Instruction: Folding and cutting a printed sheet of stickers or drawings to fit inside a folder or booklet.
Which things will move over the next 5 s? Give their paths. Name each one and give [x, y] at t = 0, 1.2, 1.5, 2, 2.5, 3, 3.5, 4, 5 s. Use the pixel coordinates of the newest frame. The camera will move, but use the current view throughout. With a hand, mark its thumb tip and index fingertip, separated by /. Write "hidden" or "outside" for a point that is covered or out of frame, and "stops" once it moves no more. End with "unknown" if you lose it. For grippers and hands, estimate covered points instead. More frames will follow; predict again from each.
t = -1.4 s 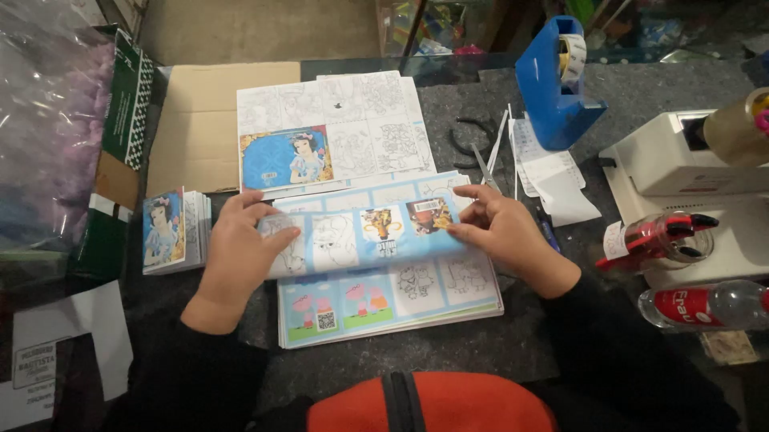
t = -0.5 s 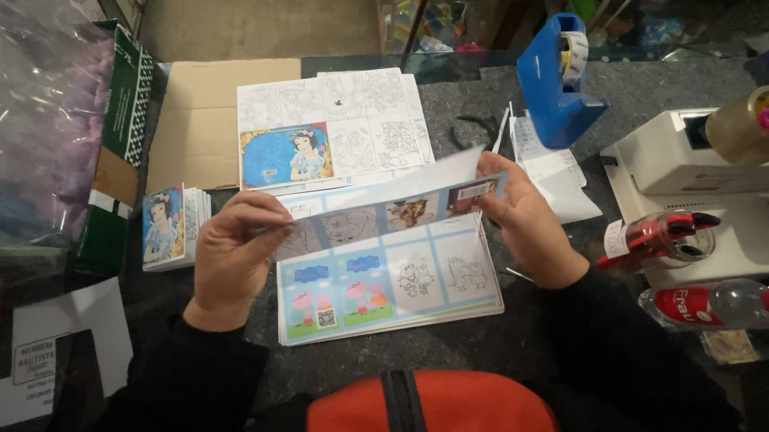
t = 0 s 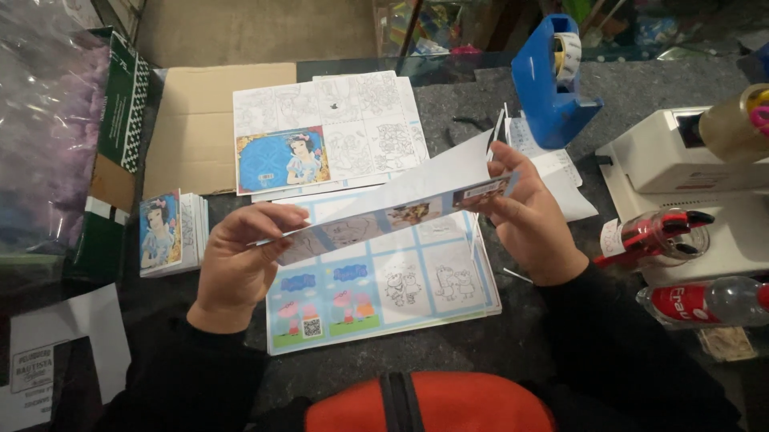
light blue Ice Age printed coloring sheet: [384, 214] [391, 223] [391, 224] [389, 225] [378, 226] [381, 228] [382, 226] [377, 231] [375, 211]
left hand: [289, 245]/[275, 239] [310, 231]/[311, 215] [311, 232]/[312, 216] [311, 229]/[311, 214] [367, 220]/[366, 204] [368, 217]/[371, 211] [369, 220]/[374, 212] [365, 216]/[366, 214] [349, 197]/[351, 205]
right hand: [496, 192]/[494, 148] [497, 193]/[499, 165] [495, 192]/[495, 171] [495, 193]/[492, 176] [492, 200]/[491, 181] [492, 203]/[491, 184] [494, 198]/[491, 178] [496, 198]/[498, 173] [421, 229]/[427, 203]

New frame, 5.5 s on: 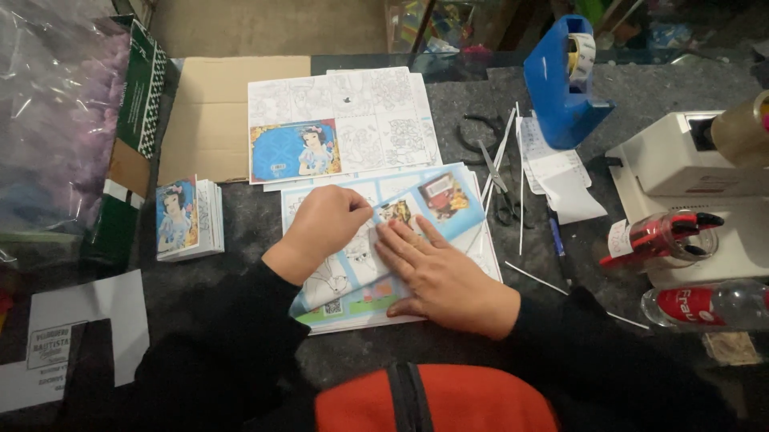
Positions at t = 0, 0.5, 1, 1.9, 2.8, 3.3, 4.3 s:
light blue Ice Age printed coloring sheet: [382, 242] [383, 243] [383, 241] [391, 237] [409, 217] [425, 201] [426, 198]
left hand: [369, 212]/[364, 212] [370, 214]/[366, 216] [370, 213]/[365, 212] [381, 215]/[378, 213] [353, 216]/[351, 208] [333, 194]/[333, 191] [332, 190]/[333, 188]
right hand: [394, 314]/[381, 245] [423, 318]/[426, 225] [478, 258]/[505, 229] [480, 194]/[471, 192] [505, 174]/[496, 174] [527, 162]/[521, 160] [528, 162]/[516, 160]

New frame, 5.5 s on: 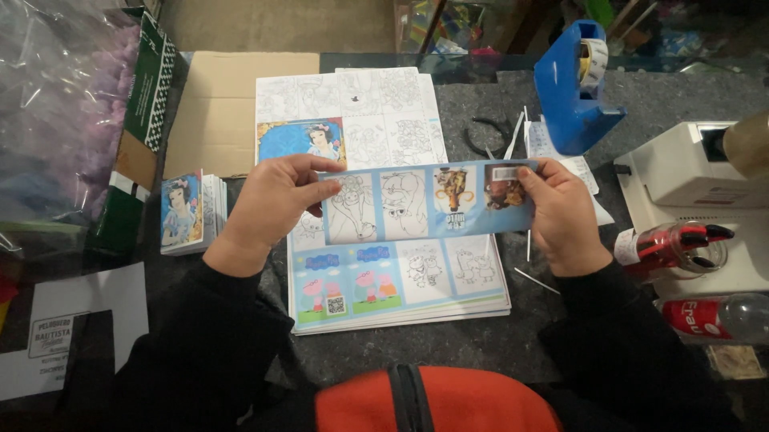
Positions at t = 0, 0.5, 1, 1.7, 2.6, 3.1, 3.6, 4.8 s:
light blue Ice Age printed coloring sheet: [429, 202] [406, 220] stops
left hand: [340, 187]/[343, 173] [332, 202]/[326, 187] [331, 205]/[324, 187] [411, 231]/[357, 212] [315, 244]/[284, 200] [392, 273]/[384, 214] [422, 312]/[405, 238] [423, 316]/[407, 239]
right hand: [526, 167]/[515, 166] [487, 199]/[496, 178] [464, 219]/[450, 195] [459, 221]/[441, 194] [459, 221]/[440, 195] [457, 223]/[439, 197] [444, 264]/[425, 242] [503, 235]/[508, 213]

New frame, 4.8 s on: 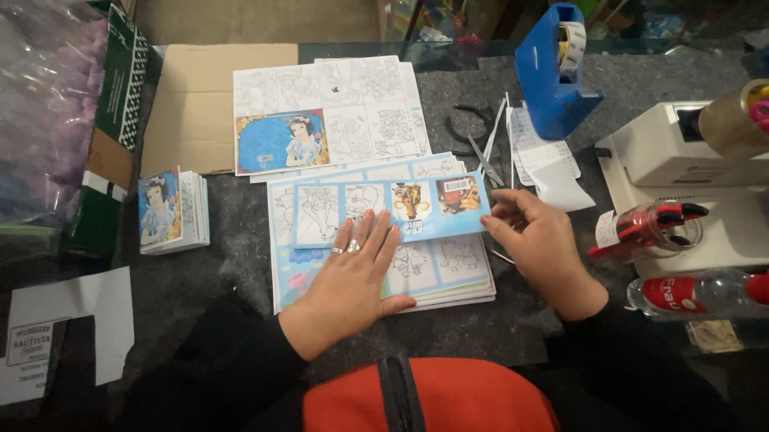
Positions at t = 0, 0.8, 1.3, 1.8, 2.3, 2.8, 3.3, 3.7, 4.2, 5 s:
light blue Ice Age printed coloring sheet: [390, 212] [354, 217] [328, 199] [352, 192] [383, 177] [382, 191] [393, 159] [400, 193] [413, 201] [411, 191]
left hand: [410, 305]/[392, 228] [303, 192]/[353, 180] [322, 205]/[336, 169] [321, 211]/[351, 188] [310, 190]/[335, 189] [313, 191]/[331, 180] [338, 214]/[353, 199] [265, 196]/[326, 167] [377, 210]/[364, 202] [371, 204]/[371, 200]
right hand: [487, 221]/[492, 199] [450, 259]/[449, 252] [400, 268]/[401, 229] [387, 195]/[384, 189] [455, 168]/[453, 134] [466, 194]/[434, 178] [474, 172]/[466, 158] [467, 171]/[477, 153] [473, 171]/[495, 135] [436, 186]/[445, 143]

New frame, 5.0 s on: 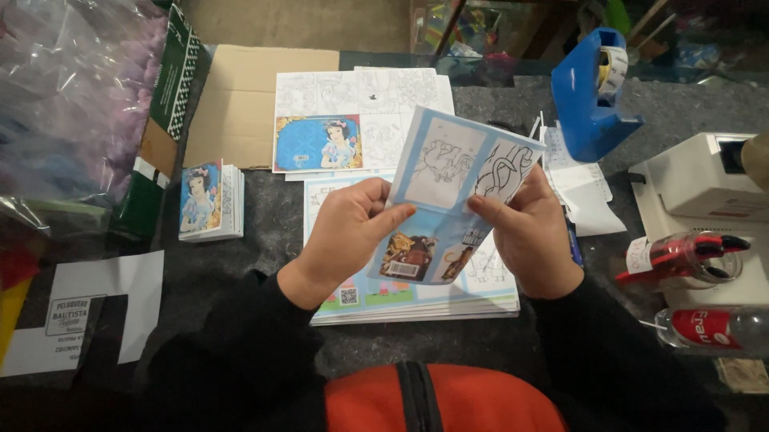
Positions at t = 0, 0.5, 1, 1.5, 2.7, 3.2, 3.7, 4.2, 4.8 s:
light blue Ice Age printed coloring sheet: [451, 203] [454, 205] [453, 206] [452, 210] [455, 214] [454, 220] [454, 226] [443, 211] [406, 213]
left hand: [410, 212]/[409, 208] [412, 212]/[417, 208] [410, 214]/[418, 212] [408, 208]/[418, 199] [411, 211]/[427, 198] [410, 211]/[430, 199] [412, 212]/[427, 205] [401, 204]/[419, 189] [371, 201]/[367, 195]
right hand: [476, 199]/[487, 158] [478, 199]/[490, 162] [477, 201]/[489, 159] [471, 205]/[485, 171] [475, 206]/[485, 170] [518, 182]/[520, 179] [547, 165]/[541, 171] [503, 183]/[493, 181] [453, 217]/[466, 173]

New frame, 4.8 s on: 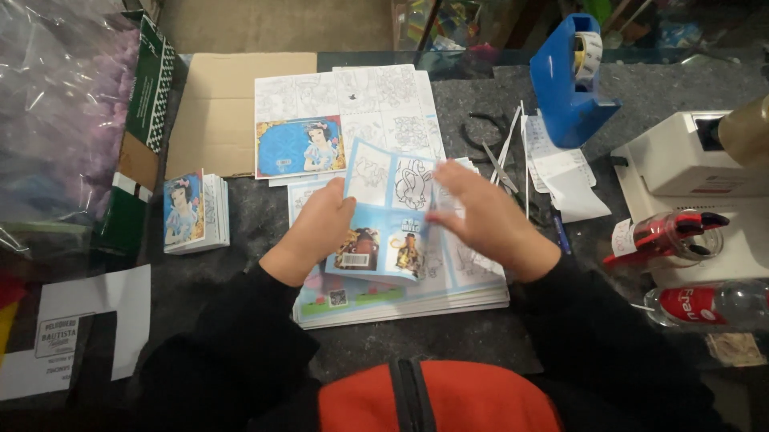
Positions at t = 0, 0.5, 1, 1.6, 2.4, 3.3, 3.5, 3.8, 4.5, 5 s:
light blue Ice Age printed coloring sheet: [387, 209] [383, 210] [382, 211] [377, 228] [377, 230] [377, 231] [376, 230] [376, 230] [375, 214] [375, 214]
right hand: [433, 210]/[444, 166] [429, 226]/[427, 187] [428, 199]/[432, 167] [463, 207]/[437, 188] [451, 259]/[427, 223] [440, 320]/[395, 299] [437, 268]/[420, 229] [443, 235]/[446, 192] [431, 253]/[422, 219] [426, 314]/[406, 288]

